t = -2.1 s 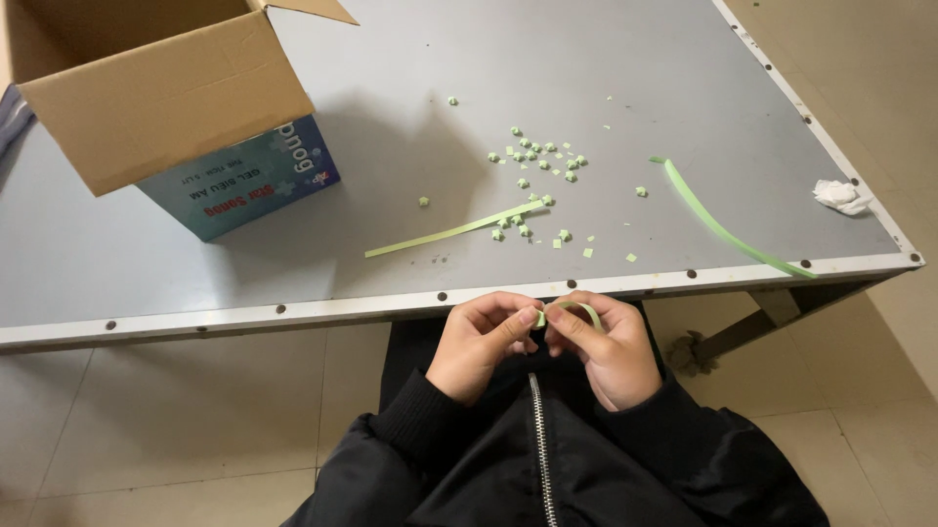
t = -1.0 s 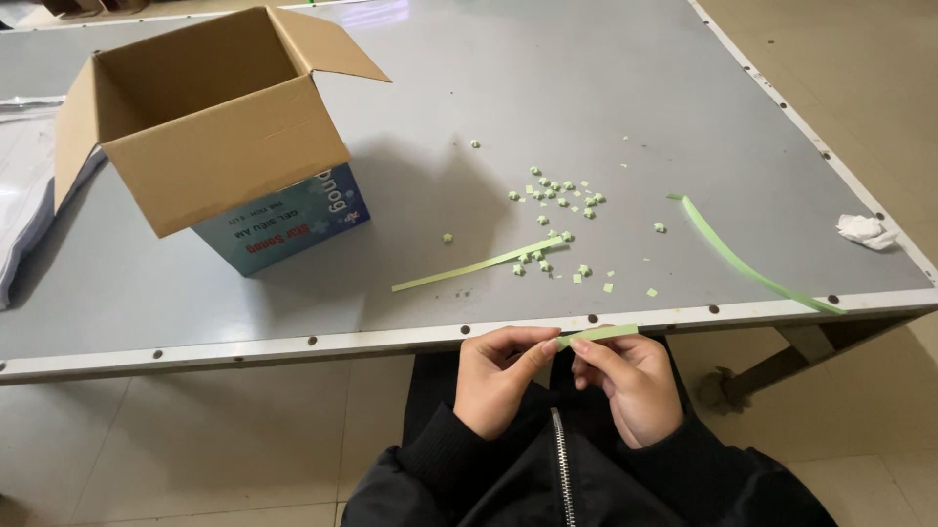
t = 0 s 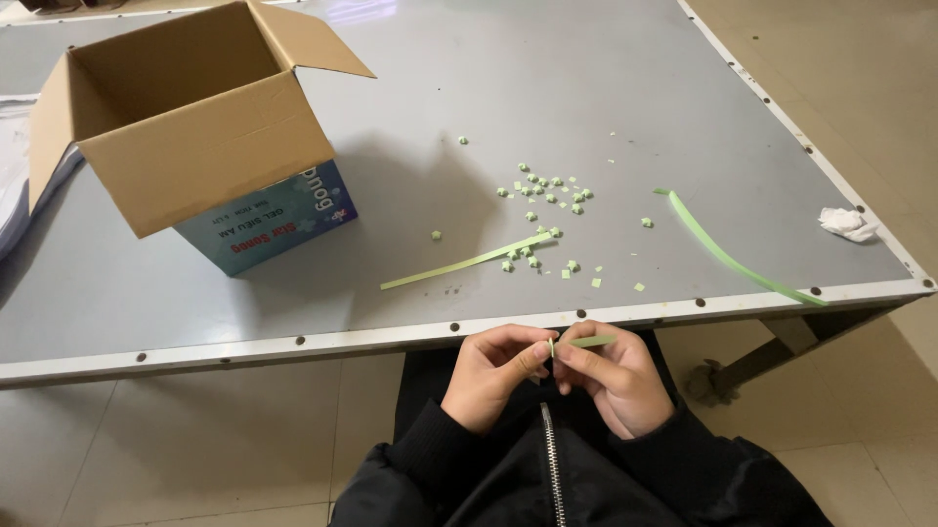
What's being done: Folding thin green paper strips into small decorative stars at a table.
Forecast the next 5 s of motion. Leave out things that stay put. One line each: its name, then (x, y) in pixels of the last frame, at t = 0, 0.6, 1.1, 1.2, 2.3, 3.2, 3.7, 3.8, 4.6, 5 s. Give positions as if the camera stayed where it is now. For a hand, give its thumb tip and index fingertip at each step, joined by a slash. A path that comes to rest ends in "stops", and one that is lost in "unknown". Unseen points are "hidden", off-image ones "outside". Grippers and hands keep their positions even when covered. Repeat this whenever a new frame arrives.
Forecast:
green paper strip for an origami star: (567, 344) (561, 337) (559, 338) stops
left hand: (548, 349)/(553, 338) (535, 330)/(546, 330) (533, 327)/(545, 329) (536, 333)/(546, 331) (538, 337)/(543, 333) (543, 342)/(548, 331) (537, 330)/(546, 328) (538, 330)/(546, 329) (543, 335)/(557, 339) (548, 340)/(547, 322)
right hand: (560, 350)/(561, 363) (561, 338)/(559, 352) (558, 338)/(556, 351) (557, 342)/(554, 351) (560, 331)/(556, 339) (556, 339)/(559, 347) (558, 333)/(554, 340) (557, 331)/(553, 340) (552, 337)/(560, 348) (564, 327)/(562, 335)

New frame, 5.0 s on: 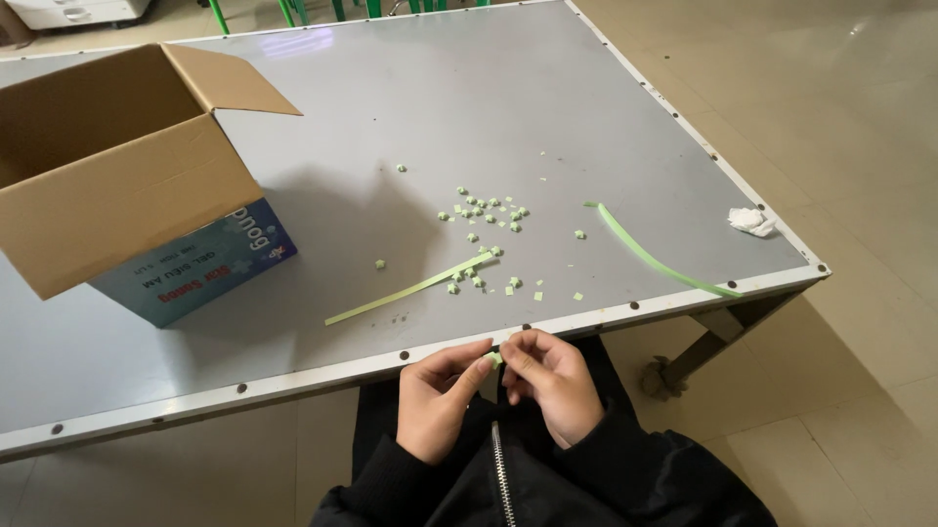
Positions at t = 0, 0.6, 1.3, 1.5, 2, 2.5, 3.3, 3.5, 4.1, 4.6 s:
green paper strip for an origami star: (494, 359) (498, 365) (500, 366) (502, 366) (504, 365) (506, 370) (501, 378) (501, 379) (502, 380) (495, 373)
left hand: (490, 363)/(488, 345) (494, 367)/(489, 352) (487, 367)/(488, 367) (485, 368)/(487, 374) (485, 362)/(495, 366) (496, 370)/(498, 368) (492, 379)/(486, 371) (493, 380)/(489, 373) (495, 373)/(486, 367) (491, 366)/(478, 368)
right hand: (504, 348)/(504, 356) (495, 378)/(492, 360) (494, 379)/(498, 363) (496, 380)/(502, 362) (499, 378)/(503, 360) (500, 385)/(503, 364) (494, 392)/(498, 374) (491, 393)/(496, 378) (491, 391)/(495, 374) (504, 370)/(499, 379)

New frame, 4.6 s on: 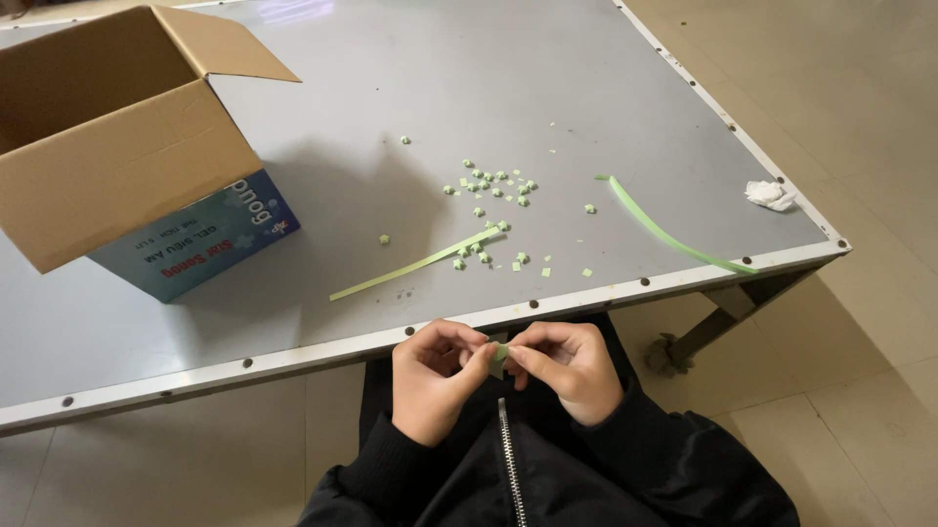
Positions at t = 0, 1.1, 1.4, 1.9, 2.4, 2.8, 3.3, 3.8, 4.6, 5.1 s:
left hand: (496, 346)/(483, 348) (515, 373)/(511, 349) (514, 372)/(510, 350) (506, 384)/(506, 354) (514, 373)/(510, 355) (510, 363)/(507, 352) (507, 368)/(502, 344) (511, 367)/(507, 350) (504, 368)/(491, 346) (514, 374)/(505, 345)

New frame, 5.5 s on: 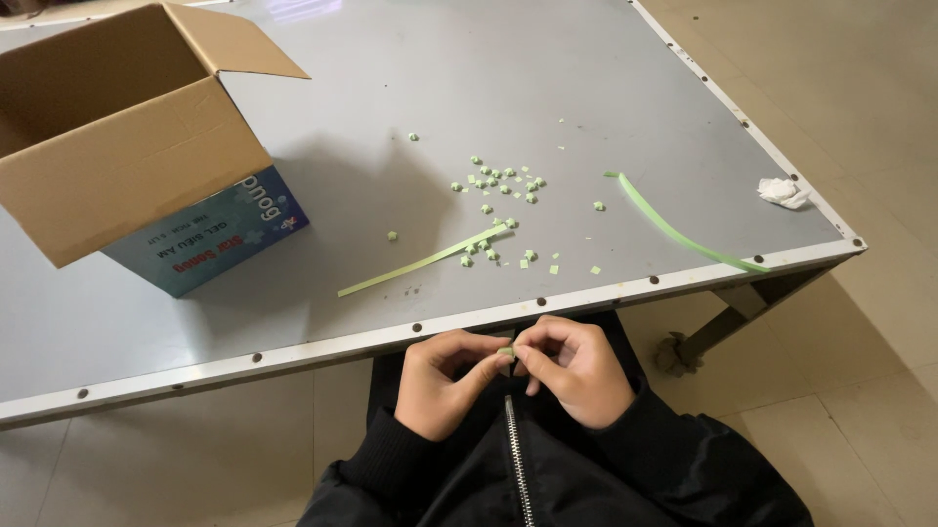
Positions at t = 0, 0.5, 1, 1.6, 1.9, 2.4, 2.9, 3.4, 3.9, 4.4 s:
green paper strip for an origami star: (506, 351) (506, 349) (509, 348) (491, 331) (484, 327) (495, 334) (499, 335) (505, 336) stops
left hand: (511, 359)/(508, 347) (506, 353)/(502, 348) (505, 353)/(505, 353) (483, 331)/(487, 329) (479, 329)/(478, 323) (492, 336)/(490, 330) (494, 337)/(495, 336) (490, 339)/(493, 341) stops
right hand: (516, 347)/(515, 359) (515, 350)/(508, 356) (518, 348)/(517, 361) (549, 282)/(552, 247) (507, 334)/(502, 318) (497, 340)/(496, 325) (500, 339)/(496, 330) (508, 341)/(504, 324) stops

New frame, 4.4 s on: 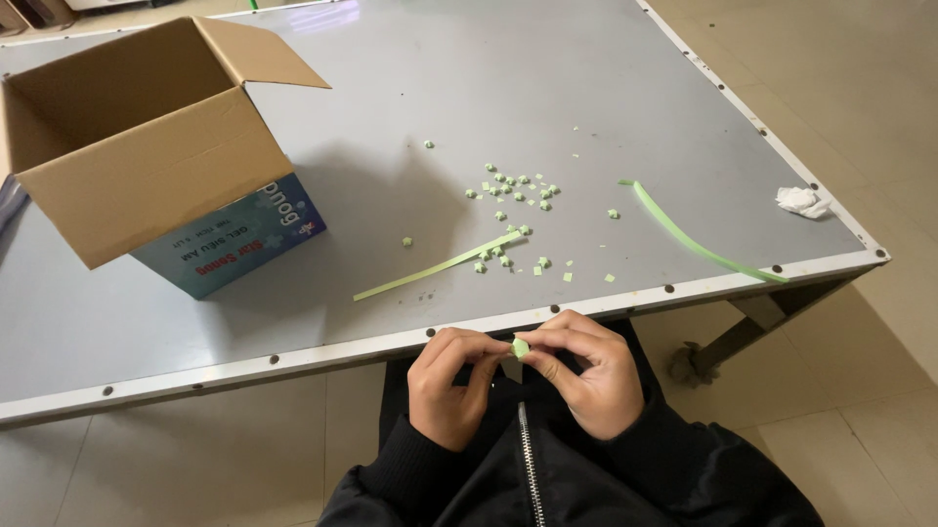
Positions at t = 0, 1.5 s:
green paper strip for an origami star: (520, 347) (534, 361)
right hand: (521, 351)/(516, 336) (528, 374)/(530, 355)

